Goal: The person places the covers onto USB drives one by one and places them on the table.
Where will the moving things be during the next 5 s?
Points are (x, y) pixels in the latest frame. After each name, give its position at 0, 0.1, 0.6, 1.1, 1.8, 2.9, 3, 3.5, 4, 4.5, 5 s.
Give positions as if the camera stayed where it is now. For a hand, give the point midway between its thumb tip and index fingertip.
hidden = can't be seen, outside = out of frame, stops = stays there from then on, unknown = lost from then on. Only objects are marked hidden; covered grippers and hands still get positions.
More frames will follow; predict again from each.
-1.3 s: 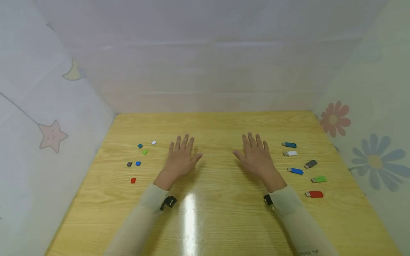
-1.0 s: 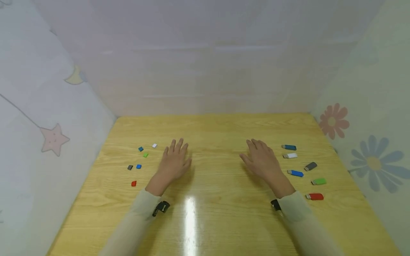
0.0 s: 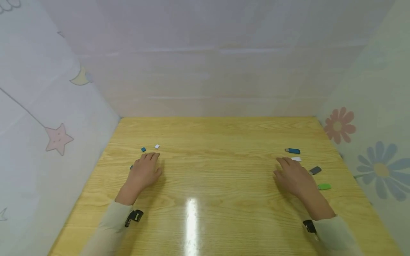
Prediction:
blue USB drive: hidden hidden hidden (298, 178) (298, 176) (289, 173) (288, 173) (280, 172) (269, 170) (261, 169) (251, 169)
blue USB cap: hidden hidden hidden (142, 167) (142, 167) (155, 166) (156, 165) (166, 165) (177, 164) (188, 163) (199, 165)
left hand: (162, 161) (159, 162) (147, 165) (144, 168) (146, 169) (158, 168) (159, 168) (170, 168) (182, 167) (194, 166) (205, 168)
right hand: (280, 166) (283, 168) (291, 173) (298, 178) (302, 180) (292, 175) (291, 175) (283, 173) (272, 171) (265, 170) (254, 171)

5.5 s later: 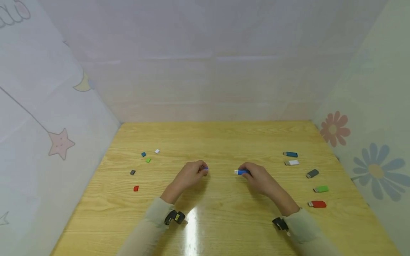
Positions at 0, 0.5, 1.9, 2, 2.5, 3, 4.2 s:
blue USB drive: (242, 172) (236, 172) (229, 173) (229, 174) (228, 172) (226, 170) (228, 173)
blue USB cap: (206, 170) (211, 170) (220, 173) (221, 173) (223, 172) (223, 170) (222, 174)
left hand: (212, 171) (218, 172) (226, 174) (227, 175) (227, 174) (226, 172) (217, 168)
right hand: (245, 173) (239, 173) (231, 175) (231, 175) (230, 174) (229, 172) (232, 176)

